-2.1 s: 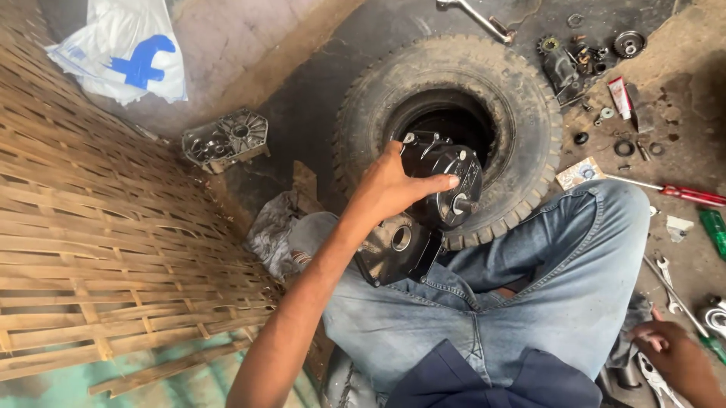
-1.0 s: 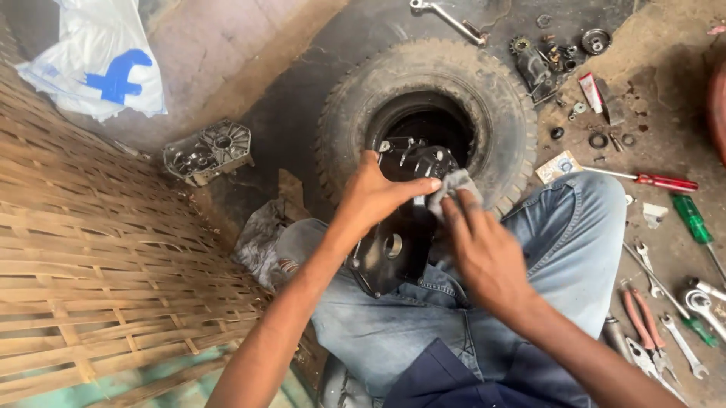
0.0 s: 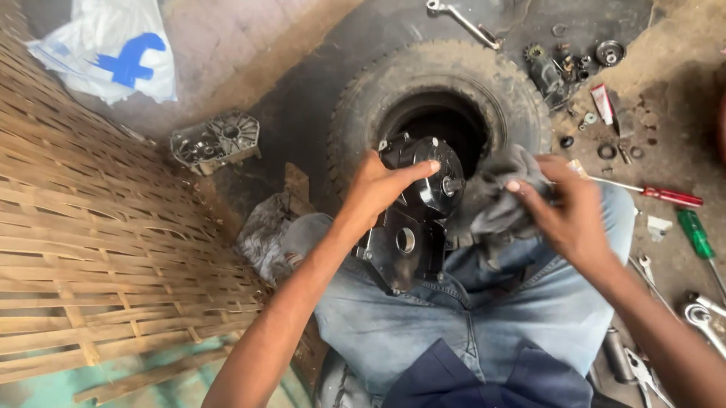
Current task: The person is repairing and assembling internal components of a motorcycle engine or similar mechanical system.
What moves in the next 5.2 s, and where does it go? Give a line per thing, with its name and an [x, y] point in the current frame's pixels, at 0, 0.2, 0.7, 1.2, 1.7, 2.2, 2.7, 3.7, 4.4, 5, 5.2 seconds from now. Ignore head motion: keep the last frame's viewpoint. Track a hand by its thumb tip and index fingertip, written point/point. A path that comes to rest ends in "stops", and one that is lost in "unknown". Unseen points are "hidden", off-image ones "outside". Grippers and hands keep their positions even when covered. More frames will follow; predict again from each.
black engine cover: [411, 215] [414, 215] [409, 218] [408, 217] [416, 215] [433, 179] [424, 169] [421, 143] stops
grey wiping rag: [505, 198] [463, 200] [476, 211] [498, 204] [502, 216] [505, 212] [606, 195] [494, 268] [472, 308] [402, 233] [338, 188]
left hand: [433, 171]/[421, 162] [440, 172]/[407, 165] [437, 172]/[399, 167] [438, 171]/[412, 165] [439, 209]/[432, 154] [451, 149]/[464, 127] [444, 130]/[449, 125] [497, 294]/[503, 250] [464, 309]/[474, 265] [383, 200]/[376, 181] [316, 169]/[310, 157]
right hand: [507, 208]/[507, 194] [470, 209]/[461, 181] [479, 203]/[475, 189] [531, 200]/[523, 189] [474, 198]/[475, 167] [488, 153]/[507, 151] [609, 145]/[601, 159] [476, 313]/[479, 270] [477, 328]/[478, 308] [583, 371]/[507, 294] [659, 348]/[658, 317]

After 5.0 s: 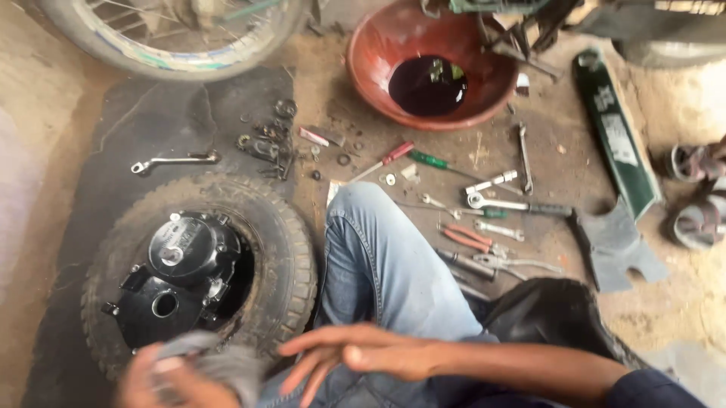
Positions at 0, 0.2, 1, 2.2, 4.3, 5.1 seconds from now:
grey wiping rag: [216, 365] [151, 376] [153, 364] [196, 370] [203, 388] [203, 388]
small printed plastic packet: [336, 190] [336, 190] [336, 190] [373, 165] hidden [280, 386]
left hand: [166, 361]/[151, 351] [104, 386]/[91, 381] [130, 357]/[111, 363] [188, 381]/[159, 380] outside [280, 382]/[273, 368]
right hand: [348, 353]/[288, 343] [433, 264]/[413, 248] [422, 283]/[417, 276] [399, 156]/[400, 151] [426, 214]/[417, 205] [320, 352]/[295, 347]

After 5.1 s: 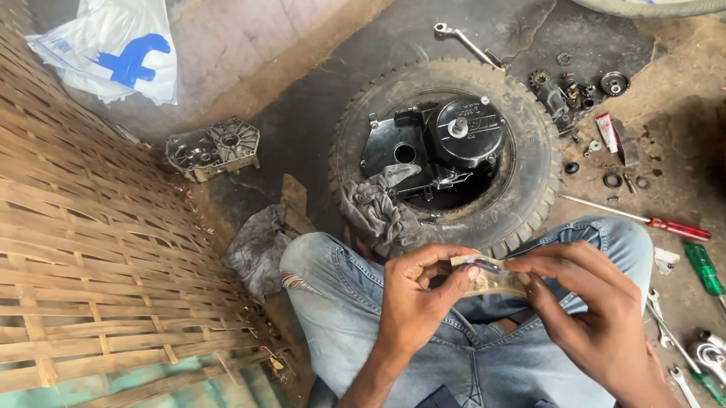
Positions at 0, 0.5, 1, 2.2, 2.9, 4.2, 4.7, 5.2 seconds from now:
black engine cover: [433, 147] [433, 147] [433, 147] [420, 154] [418, 151] stops
small printed plastic packet: [485, 275] [464, 274] hidden [289, 233] hidden hidden hidden hidden
black rubber seal ring: [488, 266] [495, 266] [531, 190] [446, 139] [448, 139] [444, 138] stops
left hand: [472, 271]/[474, 256] [444, 268]/[446, 254] [261, 288]/[257, 276] [441, 153]/[440, 111] [444, 145]/[437, 107] [438, 140]/[436, 106] stops
right hand: [531, 286]/[520, 262] [505, 276]/[500, 266] [549, 200]/[528, 179] [457, 154]/[453, 127] [461, 156]/[453, 131] stops

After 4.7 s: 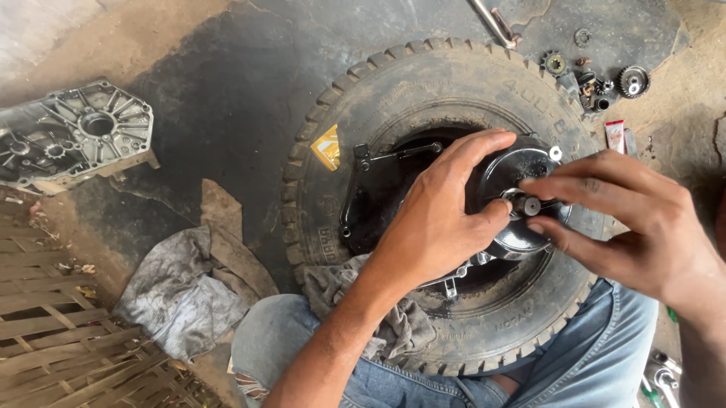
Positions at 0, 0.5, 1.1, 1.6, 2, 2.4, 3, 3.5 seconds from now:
black engine cover: [465, 207] [463, 204] [460, 203] [461, 203] [460, 200] [453, 197] [459, 203] [448, 200]
black rubber seal ring: [521, 204] [513, 201] [510, 199] [510, 199] [507, 195] [511, 207] stops
left hand: [507, 205]/[508, 131] [498, 198]/[504, 130] [497, 199]/[502, 127] [496, 198]/[504, 129] [488, 193]/[501, 127] [491, 197]/[500, 124] [482, 200]/[505, 125] [480, 196]/[498, 122]
right hand: [536, 227]/[532, 181] [525, 224]/[530, 185] [523, 222]/[517, 182] [533, 217]/[523, 182] [521, 224]/[537, 202] [532, 232]/[525, 206] [526, 250]/[519, 209] [507, 253]/[515, 201]

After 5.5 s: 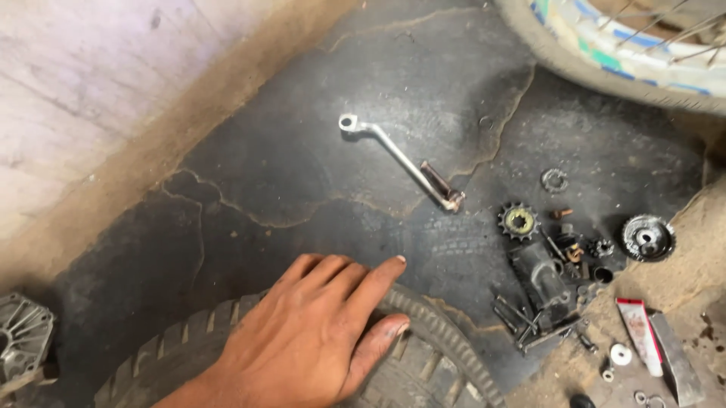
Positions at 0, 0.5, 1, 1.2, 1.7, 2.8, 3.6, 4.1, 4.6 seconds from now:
left hand: [400, 323]/[390, 263] [391, 323]/[387, 271] [387, 319]/[390, 253] [378, 334]/[383, 258] outside unknown

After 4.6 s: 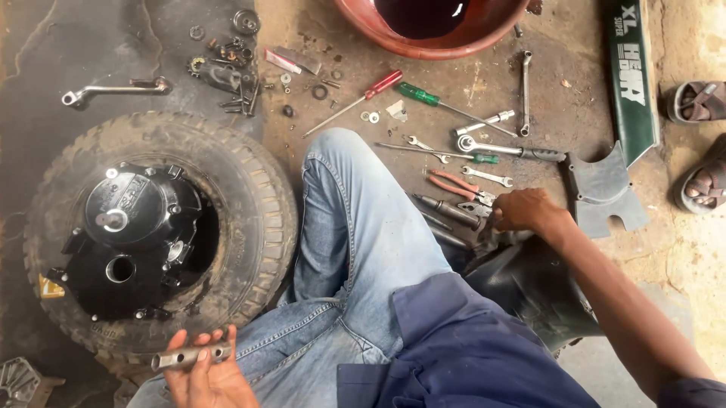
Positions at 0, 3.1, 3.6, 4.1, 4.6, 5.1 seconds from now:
tubular box spanner: [191, 358] [88, 247] [119, 238] [136, 240] [156, 221] [152, 217]
silver steel pliers: [481, 209] hidden hidden hidden [225, 200] [146, 195]
left hand: [205, 353]/[178, 334] [133, 255]/[85, 231] [150, 247]/[112, 224] [157, 251]/[128, 224] [177, 239]/[144, 206] [174, 240]/[139, 206]

